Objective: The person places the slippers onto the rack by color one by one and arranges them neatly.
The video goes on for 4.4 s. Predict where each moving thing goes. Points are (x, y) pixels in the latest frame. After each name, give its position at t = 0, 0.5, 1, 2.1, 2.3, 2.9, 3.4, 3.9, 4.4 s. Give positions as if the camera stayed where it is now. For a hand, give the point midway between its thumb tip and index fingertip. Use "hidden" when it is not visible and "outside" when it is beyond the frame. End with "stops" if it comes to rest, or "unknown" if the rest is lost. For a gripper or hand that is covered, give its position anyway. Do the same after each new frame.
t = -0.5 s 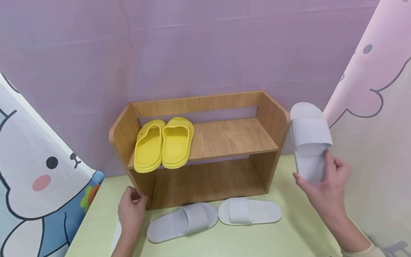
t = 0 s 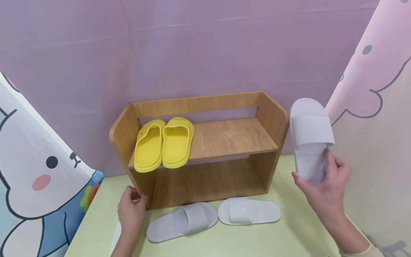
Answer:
light purple slipper: (311, 140) (295, 141) (274, 138) (248, 132) (246, 133) stops
right hand: (310, 163) (296, 166) (277, 161) (252, 149) (251, 148) (251, 149) (251, 147) (250, 144) (249, 143)

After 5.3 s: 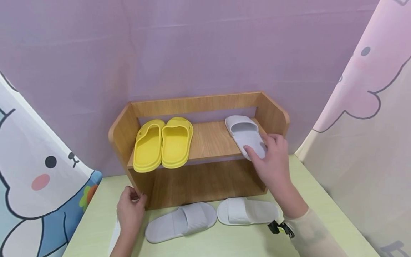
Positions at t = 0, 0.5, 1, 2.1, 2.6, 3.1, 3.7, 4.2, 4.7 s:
left hand: (139, 195) (139, 195) (139, 195) (139, 195) (139, 195) (139, 195) (136, 197) (131, 206) (155, 221)
right hand: (253, 142) (280, 149) (285, 158) (270, 171) stops

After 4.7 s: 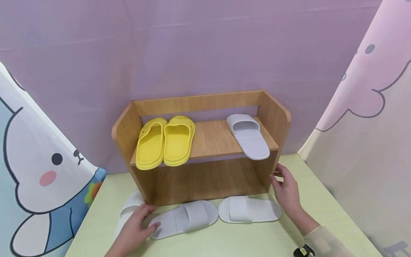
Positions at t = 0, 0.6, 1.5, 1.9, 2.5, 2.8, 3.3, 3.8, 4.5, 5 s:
light purple slipper: (183, 219) (184, 219) (185, 219) (185, 218) (193, 209) (197, 203) (200, 197) (199, 183) (200, 166) (201, 152)
left hand: (157, 218) (167, 226) (168, 227) (167, 224) (173, 215) (176, 212) (179, 206) (177, 195) (183, 179) (188, 164)

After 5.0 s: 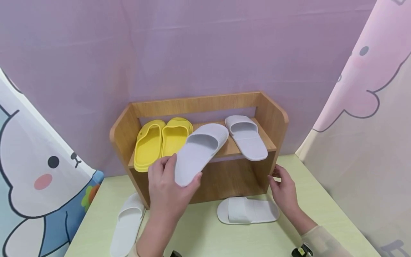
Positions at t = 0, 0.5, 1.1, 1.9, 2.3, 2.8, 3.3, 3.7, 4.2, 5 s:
light purple slipper: (200, 153) (206, 153) (207, 155) (214, 146) (217, 144) stops
left hand: (187, 166) (198, 166) (199, 172) (217, 164) (220, 162) (220, 159) (219, 158) (218, 158) (214, 162) (202, 185)

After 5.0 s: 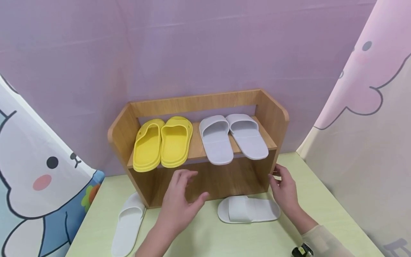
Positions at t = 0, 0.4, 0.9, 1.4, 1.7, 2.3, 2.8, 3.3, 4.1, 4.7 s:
white slipper: (129, 225) (129, 225) (129, 225) (129, 225) (129, 225) (129, 223) (129, 223) (126, 220) (116, 212) (110, 201)
left hand: (201, 185) (178, 195) (143, 196) (132, 207) (127, 214) (124, 230) (125, 235) (120, 237) (107, 229) (102, 218)

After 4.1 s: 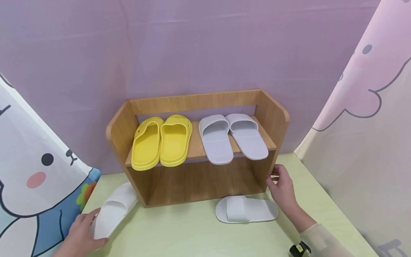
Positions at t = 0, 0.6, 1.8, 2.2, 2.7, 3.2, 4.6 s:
white slipper: (114, 211) (108, 200) (100, 183) (98, 183) (112, 183) (134, 186) (180, 197)
left hand: (103, 228) (98, 218) (98, 202) (97, 204) (106, 202) (126, 203) (163, 212)

